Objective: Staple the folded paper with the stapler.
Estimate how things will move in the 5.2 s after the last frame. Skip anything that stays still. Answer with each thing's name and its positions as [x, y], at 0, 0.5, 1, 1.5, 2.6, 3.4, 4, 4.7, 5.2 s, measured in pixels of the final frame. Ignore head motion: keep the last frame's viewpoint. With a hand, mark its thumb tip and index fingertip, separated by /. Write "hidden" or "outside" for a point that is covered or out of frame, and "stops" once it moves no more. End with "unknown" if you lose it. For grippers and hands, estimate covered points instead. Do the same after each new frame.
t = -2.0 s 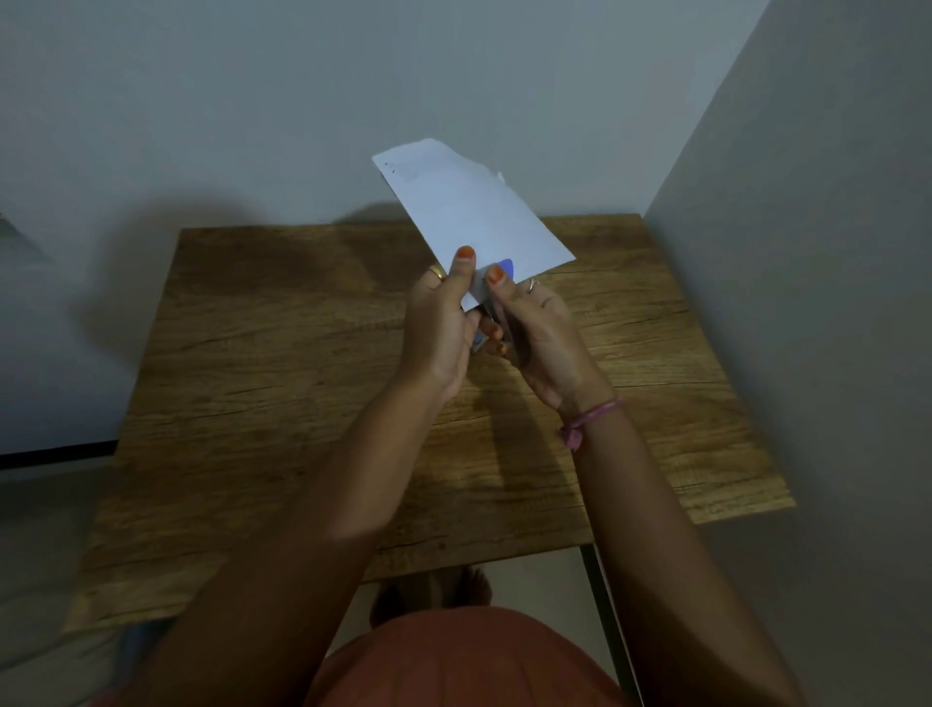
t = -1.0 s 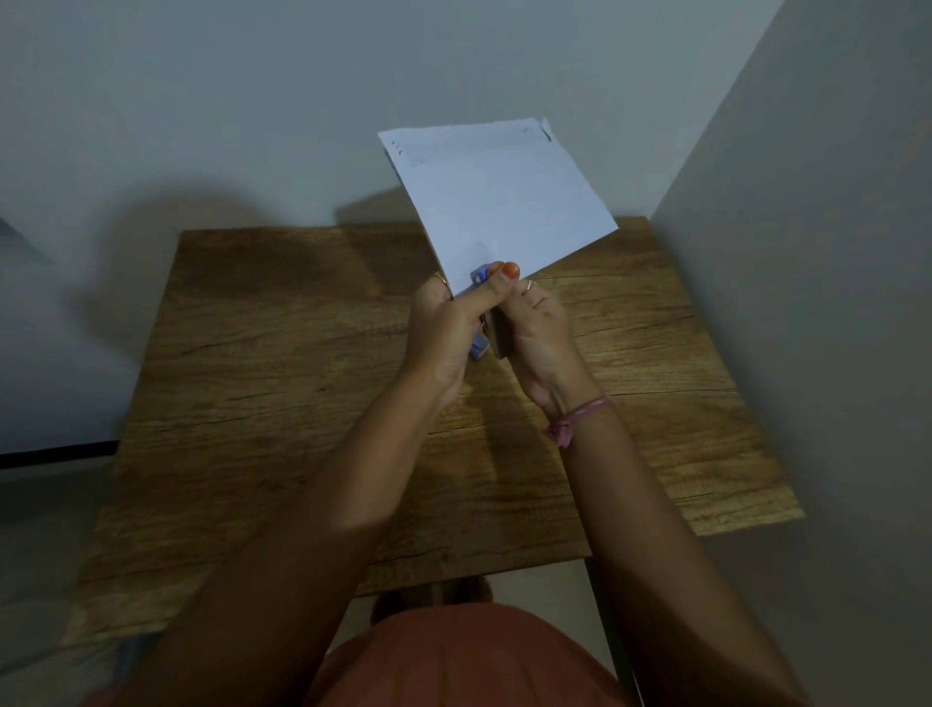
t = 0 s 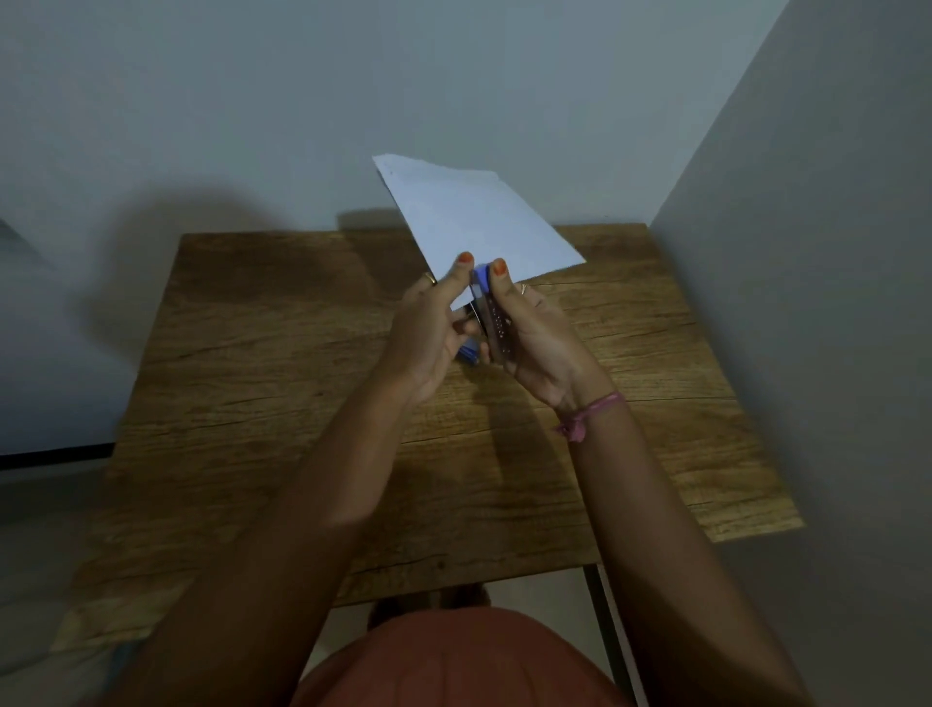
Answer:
folded white paper: [469, 223] [466, 214] [419, 248] [414, 259] [463, 204] [474, 208] [472, 204] [472, 204] [497, 215]
small metal stapler with blue tip: [491, 315] [498, 300] [498, 307] [491, 319] [487, 314] [475, 321] [475, 319] [490, 329] [493, 335]
left hand: [471, 259]/[490, 275] [464, 267]/[477, 261] [458, 279]/[462, 275] [456, 290]/[449, 279] [462, 252]/[469, 249] [493, 273]/[482, 271] [493, 267]/[487, 263] [457, 252]/[492, 258] [475, 253]/[509, 266]
right hand: [489, 267]/[467, 301] [475, 303]/[496, 293] [475, 305]/[487, 285] [469, 301]/[470, 290] [491, 273]/[459, 282] [469, 283]/[452, 300] [466, 280]/[446, 296] [494, 281]/[463, 311] [503, 282]/[464, 306]

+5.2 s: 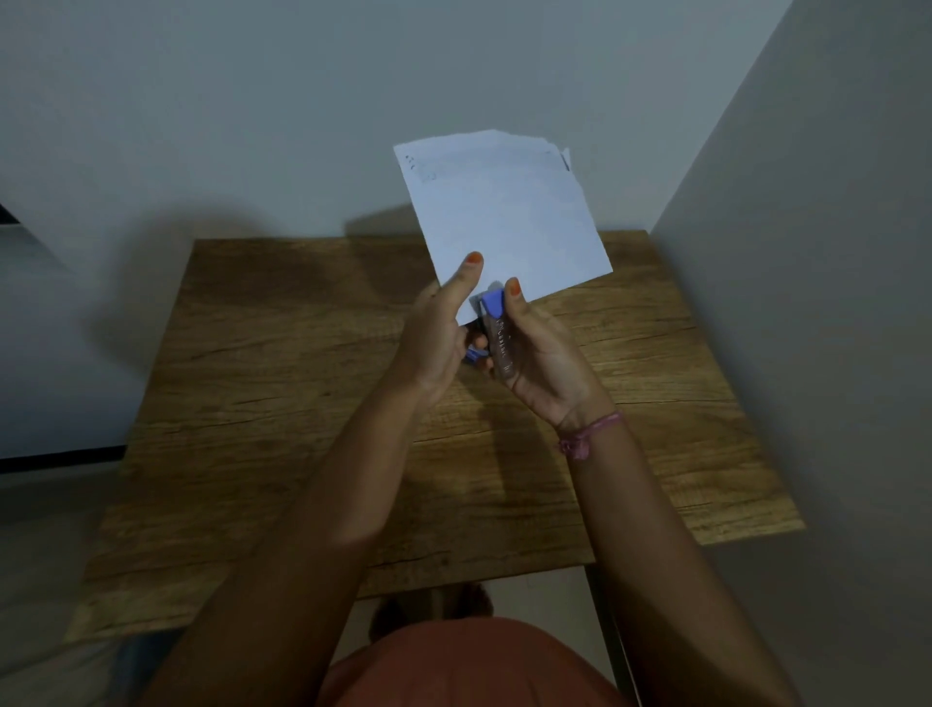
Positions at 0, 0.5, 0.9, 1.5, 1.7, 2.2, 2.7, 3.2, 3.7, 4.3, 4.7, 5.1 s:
folded white paper: [501, 219] [517, 207] [498, 203] [501, 204] [509, 204] [494, 215] [468, 213] [458, 228] [449, 247] [460, 254] [458, 249] [485, 260]
small metal stapler with blue tip: [497, 334] [495, 333] [480, 330] [476, 331] [479, 330] [489, 332] [487, 325] [502, 314] [508, 317] [507, 322] [498, 328] [511, 348]
left hand: [479, 255]/[512, 268] [499, 252]/[508, 256] [509, 283]/[496, 260] [503, 281]/[499, 263] [508, 280]/[502, 263] [470, 262]/[498, 262] [456, 263]/[485, 256] [465, 271]/[487, 262] [481, 286]/[492, 286] [479, 297]/[489, 284] [470, 295]/[477, 282] [484, 300]/[498, 296]
right hand: [506, 283]/[469, 306] [487, 286]/[466, 318] [471, 292]/[453, 299] [467, 287]/[450, 295] [470, 289]/[453, 296] [484, 283]/[459, 313] [469, 324]/[488, 311] [484, 315]/[490, 298] [486, 316]/[491, 307] [485, 323]/[491, 307] [485, 328]/[493, 319] [512, 315]/[490, 335]

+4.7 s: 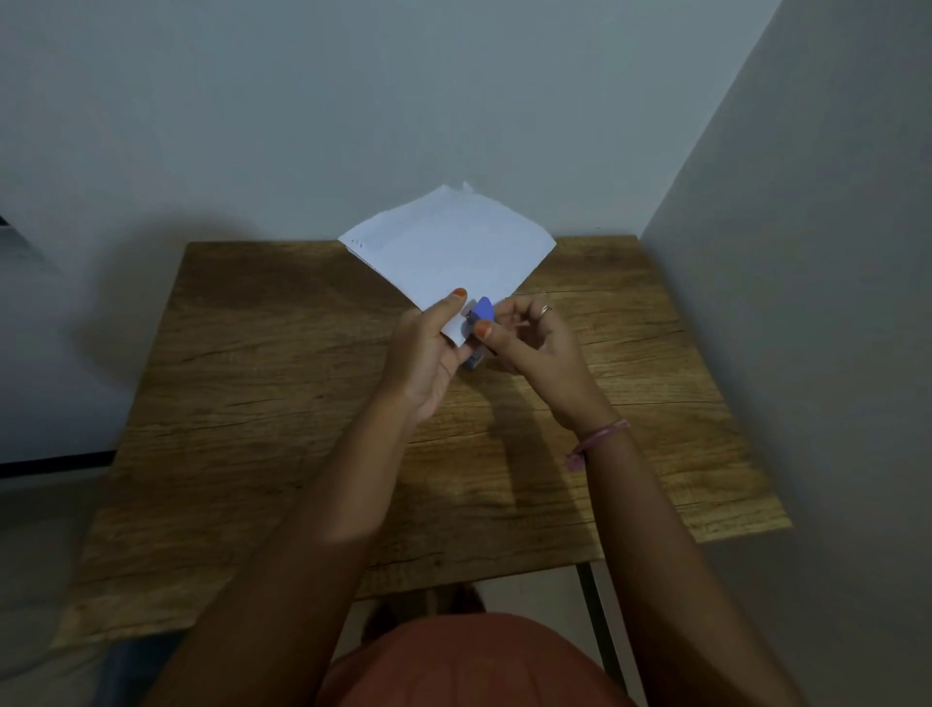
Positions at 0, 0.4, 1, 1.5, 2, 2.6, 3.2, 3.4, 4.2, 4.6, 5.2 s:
folded white paper: [451, 252] [478, 263] [485, 258] [468, 281] [486, 257] [485, 252] [467, 265] [462, 252] [433, 264] [430, 277] [413, 291]
small metal stapler with blue tip: [491, 329] [504, 350] [505, 350] [501, 345] [508, 336] [499, 331] [489, 338] [491, 332] [491, 322] [495, 323] [485, 328]
left hand: [464, 297]/[470, 285] [478, 302]/[491, 299] [494, 303]/[510, 320] [527, 322]/[500, 299] [531, 299]/[517, 281] [518, 295]/[510, 278] [468, 283]/[483, 290] [466, 277]/[487, 277] [466, 292]/[469, 287] [469, 301]/[469, 298] [457, 310]/[455, 307]
right hand: [478, 330]/[487, 321] [505, 317]/[483, 337] [505, 311]/[477, 333] [496, 312]/[478, 323] [508, 296]/[487, 297] [491, 289]/[477, 282] [498, 292]/[463, 321] [471, 323]/[467, 311] [476, 319]/[484, 303] [467, 323]/[480, 314] [469, 333]/[468, 323]

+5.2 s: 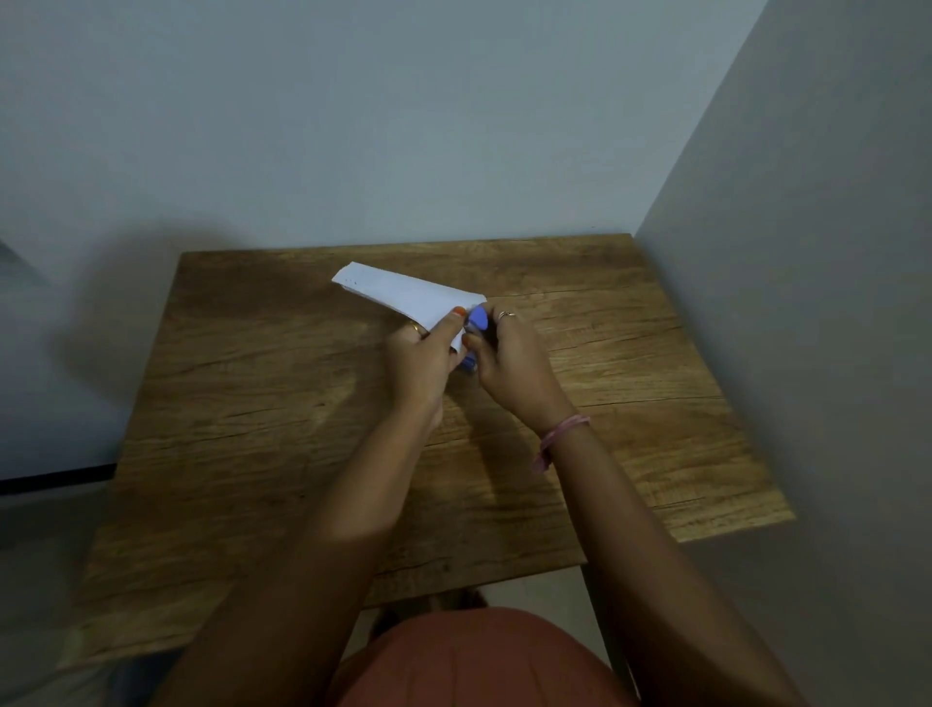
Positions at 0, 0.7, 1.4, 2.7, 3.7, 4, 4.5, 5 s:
folded white paper: [412, 296] [405, 288] [423, 291] [450, 272] [479, 253] [484, 251] stops
small metal stapler with blue tip: [485, 331] [491, 330] [483, 351] [488, 358] [495, 342] [497, 343] [493, 339] [499, 331]
left hand: [457, 313]/[455, 310] [435, 306]/[430, 296] [440, 313]/[437, 298] [448, 320]/[452, 306] [506, 319]/[485, 291] [504, 316]/[484, 291] [501, 311]/[484, 294] [463, 305]/[483, 296]
right hand: [470, 336]/[469, 326] [467, 320]/[471, 330] [506, 310]/[472, 315] [498, 327]/[479, 328] [495, 318]/[475, 316] [494, 323]/[482, 323] [486, 318]/[476, 314] [497, 304]/[482, 309]

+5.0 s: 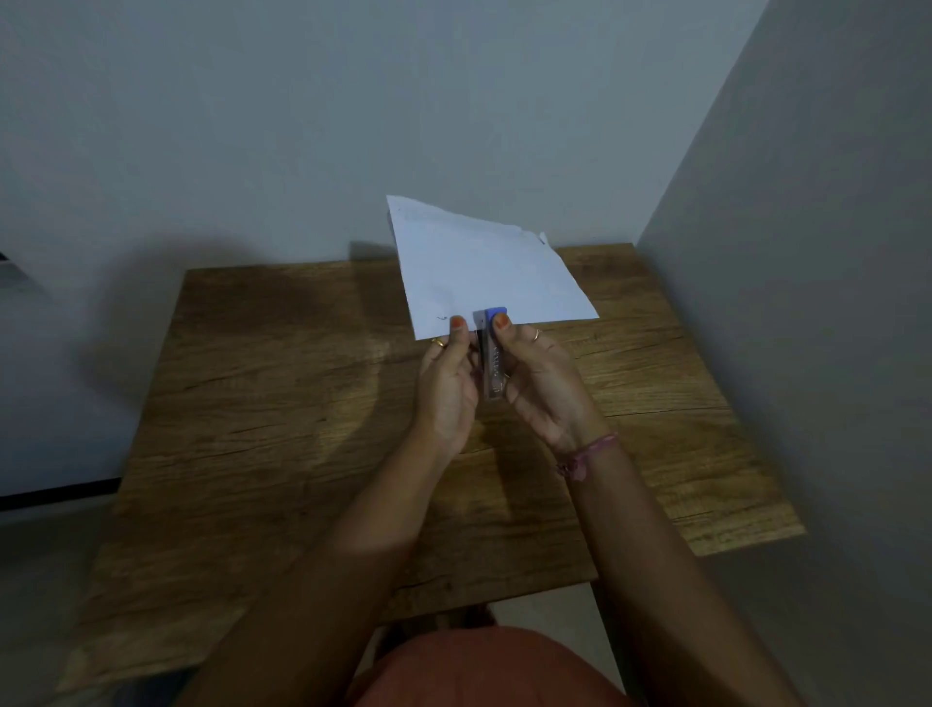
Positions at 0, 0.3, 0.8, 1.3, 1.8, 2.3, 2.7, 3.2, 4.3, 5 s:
folded white paper: [484, 273] [470, 264] [485, 275] [507, 329] [501, 313] [505, 310] [506, 351] [509, 345] [503, 367] [469, 348]
small metal stapler with blue tip: [492, 353] [507, 378] [536, 411] [562, 423] stops
left hand: [462, 320]/[482, 311] [441, 312]/[448, 311] [433, 314]/[435, 305] [427, 310]/[445, 311] [445, 325]/[444, 322] [440, 316]/[440, 309] [432, 316]/[446, 305] [453, 306]/[447, 302] [480, 284]/[473, 296] [452, 270]/[448, 267]
right hand: [495, 320]/[480, 324] [497, 370]/[493, 351] [514, 417]/[524, 388] [600, 333]/[585, 369] [537, 318]/[525, 309] [540, 324]/[529, 303] [552, 325]/[539, 325] [565, 319]/[544, 308] [492, 305]/[488, 310] [536, 357]/[528, 352]

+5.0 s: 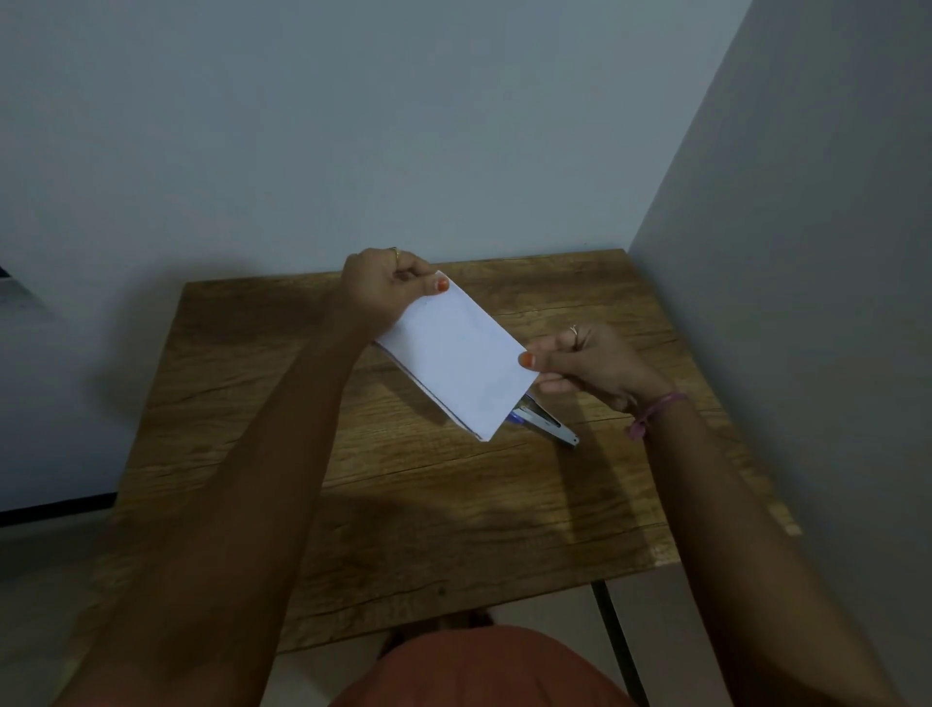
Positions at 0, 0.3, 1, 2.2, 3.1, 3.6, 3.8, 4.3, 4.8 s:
folded white paper: [460, 354] [462, 350] [508, 265] [481, 258] [524, 266] [527, 269] [531, 264] [521, 251] [518, 250]
small metal stapler with blue tip: [543, 421] [543, 421] [543, 421] [537, 383] [514, 348] [513, 356] [517, 352] [501, 350] [494, 348]
left hand: [442, 278]/[438, 275] [441, 276]/[442, 271] [505, 335]/[492, 327] [477, 325]/[455, 281] [490, 335]/[492, 283] [493, 334]/[491, 270] [501, 326]/[411, 250] [525, 325]/[518, 317] [521, 321]/[522, 311]
right hand: [525, 361]/[518, 356] [526, 361]/[517, 356] [527, 332]/[519, 333] [541, 373]/[526, 373] [526, 321]/[504, 330] [518, 326]/[508, 341] [519, 319]/[508, 336] [498, 314]/[483, 320] [494, 314]/[486, 315]

